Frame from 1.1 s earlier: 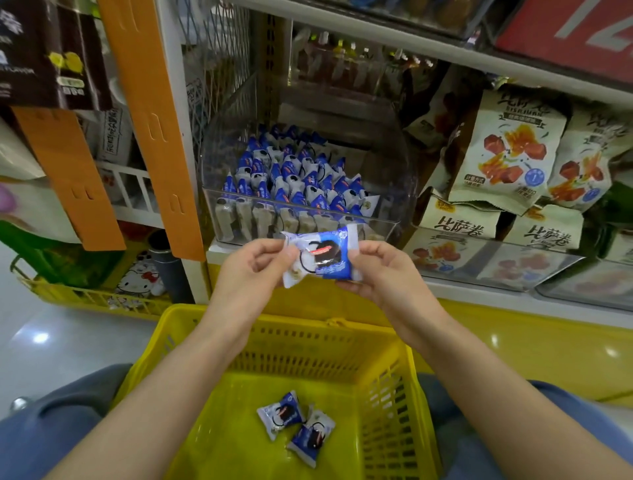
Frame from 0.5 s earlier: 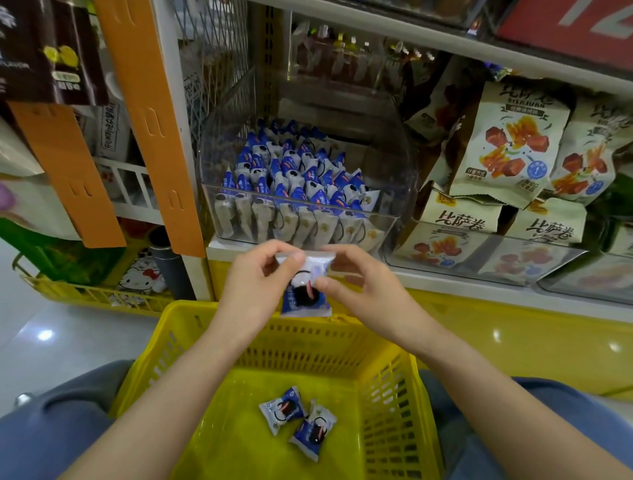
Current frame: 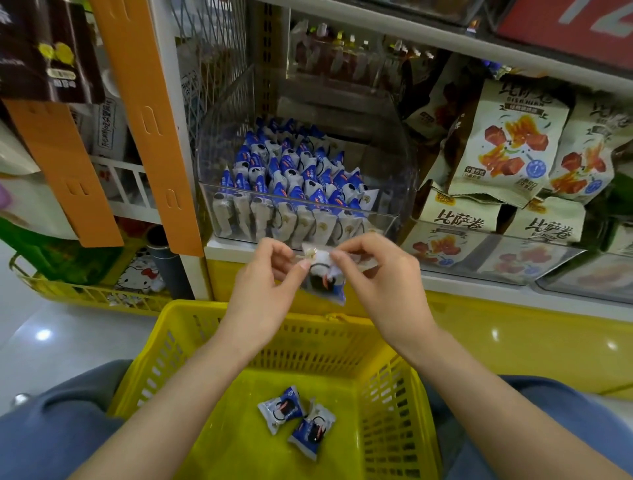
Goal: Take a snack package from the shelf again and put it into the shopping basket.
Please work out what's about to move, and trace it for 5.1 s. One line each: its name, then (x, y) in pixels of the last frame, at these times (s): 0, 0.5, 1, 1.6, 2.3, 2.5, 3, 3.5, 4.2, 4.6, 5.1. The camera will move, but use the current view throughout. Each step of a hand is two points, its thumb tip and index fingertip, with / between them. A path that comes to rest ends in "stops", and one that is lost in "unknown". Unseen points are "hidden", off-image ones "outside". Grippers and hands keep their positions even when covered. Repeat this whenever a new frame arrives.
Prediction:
small blue and white snack package: (324, 274) (298, 249) (327, 257) (332, 259) (320, 273) (316, 274) (320, 263) (308, 262) (299, 256) (330, 109) (343, 127)
left hand: (307, 258)/(302, 259) (293, 238)/(302, 225) (338, 275)/(323, 237) (314, 263)/(326, 249) (312, 263)/(311, 248) (300, 257)/(309, 250) (303, 265)/(307, 242) (285, 235)/(297, 251) (280, 214)/(292, 223) (270, 187)/(276, 184) (255, 187)/(257, 203)
right hand: (333, 252)/(332, 249) (314, 272)/(313, 256) (328, 253)/(328, 249) (319, 261)/(331, 237) (305, 282)/(309, 248) (303, 283)/(306, 249) (312, 269)/(314, 241) (291, 299)/(304, 248) (307, 261)/(303, 241) (336, 100)/(342, 96) (347, 135)/(352, 130)

